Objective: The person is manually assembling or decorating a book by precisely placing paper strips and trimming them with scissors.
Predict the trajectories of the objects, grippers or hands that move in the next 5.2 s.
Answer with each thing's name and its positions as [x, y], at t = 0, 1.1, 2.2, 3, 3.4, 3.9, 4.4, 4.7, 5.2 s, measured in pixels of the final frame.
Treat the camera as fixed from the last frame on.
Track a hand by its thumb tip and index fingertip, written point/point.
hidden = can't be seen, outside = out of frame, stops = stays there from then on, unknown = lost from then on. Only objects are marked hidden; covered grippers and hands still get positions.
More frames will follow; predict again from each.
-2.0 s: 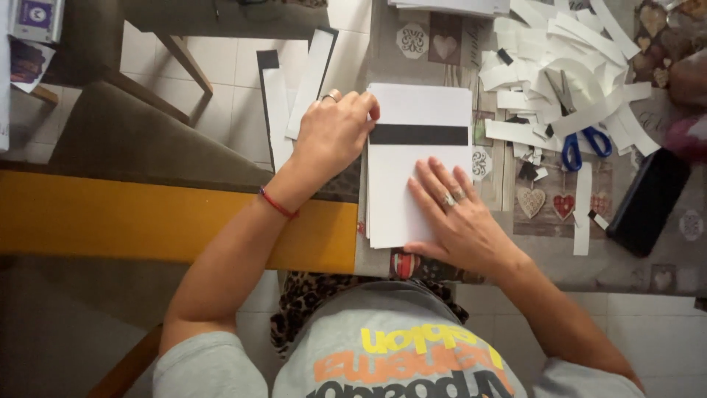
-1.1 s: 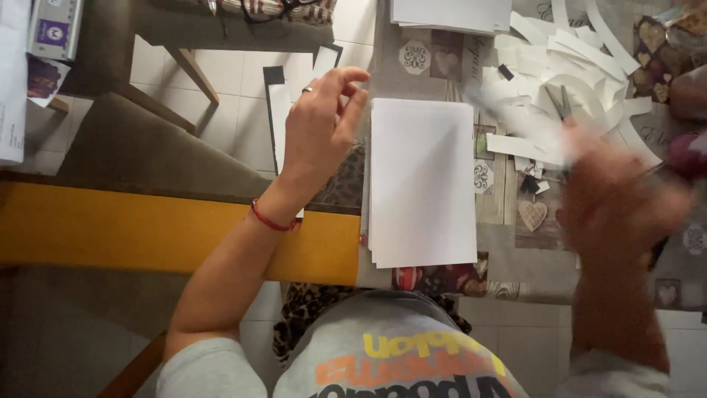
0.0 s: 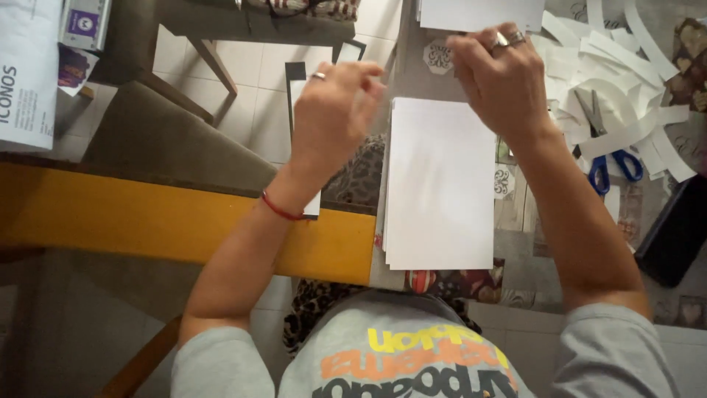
black adhesive strip: [348, 55] [348, 55] [348, 55] [373, 101] [360, 100] [348, 89] [357, 76] [474, 150] [494, 174]
black adhesive strip: hidden hidden hidden [352, 96] [346, 95] [334, 73] [321, 80] stops
left hand: [375, 85]/[377, 73] [455, 187]/[456, 127] [357, 96]/[336, 54] [343, 92]/[329, 111] [334, 88]/[336, 71] [316, 80]/[319, 76] [309, 65]/[309, 69] [415, 115]/[404, 120] [448, 167]/[442, 165]
right hand: [455, 49]/[455, 46] [532, 123]/[538, 87] [542, 161]/[548, 129] [542, 162]/[542, 148] [535, 162]/[532, 151] [532, 163]/[526, 155] [531, 164]/[522, 157] [497, 178]/[497, 153] [508, 189]/[502, 203]

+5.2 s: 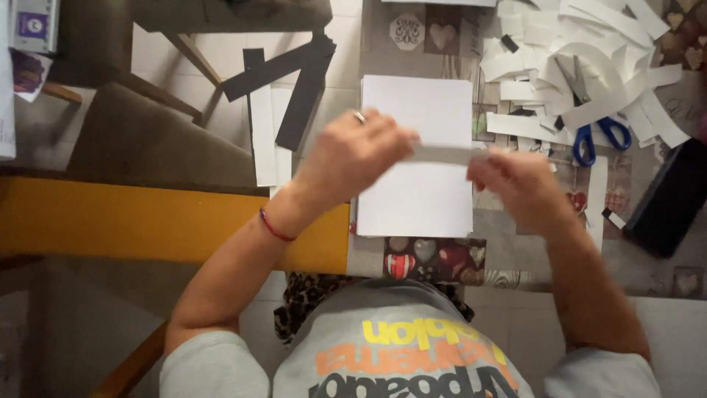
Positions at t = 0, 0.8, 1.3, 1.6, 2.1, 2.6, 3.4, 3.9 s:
black adhesive strip: [429, 154] [421, 130] [421, 131] [423, 130] [429, 131] [509, 109] [553, 83] [559, 78]
blue-handled scissors: [587, 112] [587, 112] [587, 112] [587, 112] [587, 112] [587, 112] [611, 103] [677, 89]
left hand: [411, 149]/[405, 147] [350, 112]/[373, 108] [358, 126]/[371, 131] [350, 125]/[370, 133] [379, 124]/[402, 120] [503, 106]/[483, 114] [541, 80]/[519, 93] [544, 76]/[521, 89]
right hand: [480, 167]/[475, 183] [472, 135]/[492, 165] [471, 136]/[477, 163] [466, 139]/[479, 147] [488, 135]/[485, 141] [590, 145]/[619, 128] [630, 123]/[631, 120] [696, 138]/[624, 121]

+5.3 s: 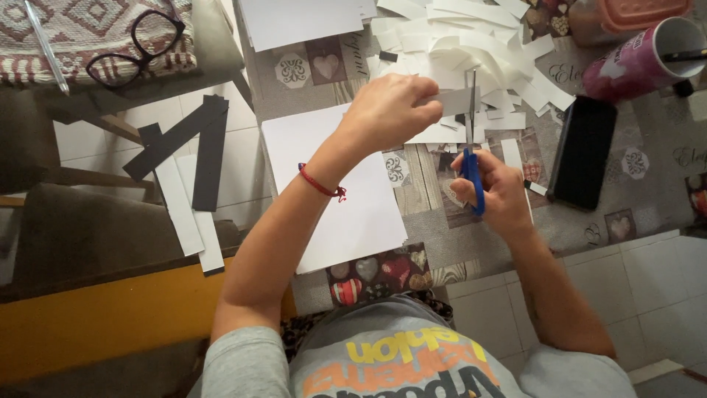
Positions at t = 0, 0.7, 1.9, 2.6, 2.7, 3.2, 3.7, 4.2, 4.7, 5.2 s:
black adhesive strip: [441, 103] [442, 99] [310, 153] [311, 149] [312, 148] [313, 145] stops
blue-handled scissors: [470, 146] [493, 118] [464, 129] stops
left hand: [430, 106]/[412, 115] [433, 100]/[422, 118] [296, 170]/[299, 140] [313, 176]/[312, 137] [315, 180]/[313, 137] [334, 197]/[318, 137] stops
right hand: [453, 185]/[455, 172] [472, 162]/[497, 134] [321, 144]/[315, 140] [312, 157]/[314, 147] [313, 157]/[315, 147] [316, 154]/[316, 146] [318, 154]/[318, 146] [320, 150]/[316, 146] [324, 147]/[322, 144] [322, 143]/[321, 136]

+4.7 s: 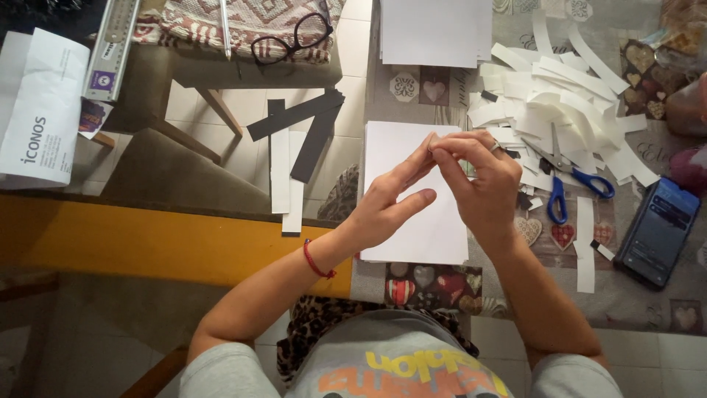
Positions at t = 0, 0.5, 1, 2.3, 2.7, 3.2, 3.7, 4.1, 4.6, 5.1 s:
black adhesive strip: [433, 143] [432, 143] [429, 140] [432, 142] [433, 143] [432, 142] [431, 139] [435, 143] [425, 161] [447, 130]
white backing paper strip: hidden hidden hidden hidden hidden hidden hidden hidden [432, 154] [530, 100]
left hand: [436, 194]/[434, 137] [435, 194]/[435, 138] [433, 190]/[433, 135] [433, 193]/[435, 137] [434, 195]/[436, 138] [433, 194]/[434, 138] [435, 195]/[432, 136] [433, 196]/[432, 140] [413, 165]/[421, 152] [390, 146]/[393, 149]
right hand: [436, 147]/[436, 144] [436, 144]/[438, 137] [428, 152]/[433, 139] [429, 150]/[434, 139] [430, 149]/[435, 140] [430, 151]/[434, 138] [430, 153]/[431, 141] [438, 148]/[438, 148] [436, 158]/[437, 164] [614, 80]/[637, 72]

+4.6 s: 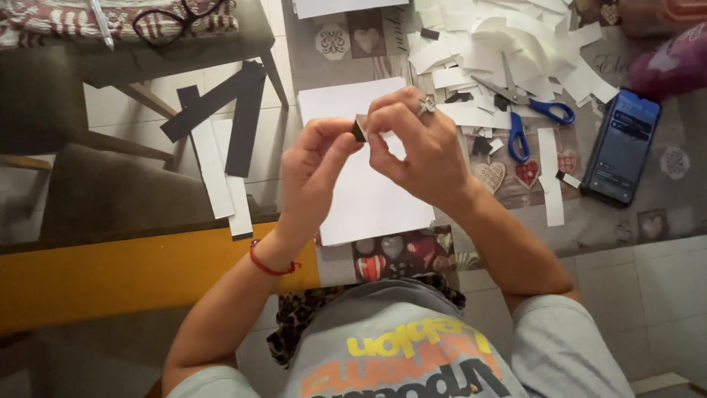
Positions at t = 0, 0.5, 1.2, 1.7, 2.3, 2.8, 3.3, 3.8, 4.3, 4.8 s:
black adhesive strip: [359, 132] [371, 91] [399, 156] [369, 175] [372, 188] [370, 166] [362, 124] stops
white backing paper strip: [366, 122] [471, 31] hidden hidden hidden hidden hidden hidden hidden hidden
left hand: [348, 138]/[354, 121] [310, 125]/[314, 128] [345, 150]/[354, 146] [326, 182]/[333, 172] [305, 202]/[326, 190] [323, 163]/[327, 160] [311, 115]/[314, 121] [309, 119]/[308, 110] [305, 121]/[311, 124] [303, 121]/[312, 127]
right hand: [371, 125]/[372, 133] outside [469, 54]/[460, 43] [421, 162]/[392, 177] [421, 186]/[412, 177] [420, 160]/[416, 156] [414, 110]/[407, 109] [406, 111]/[406, 98] [406, 115]/[409, 101] [407, 116]/[412, 105]

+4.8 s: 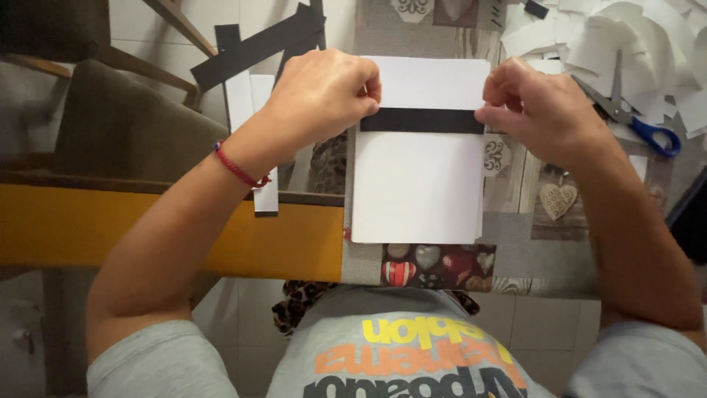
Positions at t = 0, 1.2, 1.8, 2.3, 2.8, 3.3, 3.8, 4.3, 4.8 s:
white paper sheet: [420, 150] [420, 150] [420, 150] [420, 150] [420, 150] [417, 162] [474, 190] outside [120, 10]
left hand: [359, 100]/[367, 108] [375, 103]/[370, 101] [405, 146]/[423, 106] [396, 194]/[384, 124] [394, 196]/[355, 121] [388, 133]/[370, 75] [263, 95]/[280, 45] [116, 57]/[144, 4] [89, 57]/[110, 1]
right hand: [483, 116]/[492, 103] [483, 121]/[483, 106] [432, 153]/[445, 104] [416, 194]/[447, 119] [405, 261]/[411, 185] [428, 246]/[416, 222] [572, 183]/[551, 161] outside [324, 17]/outside

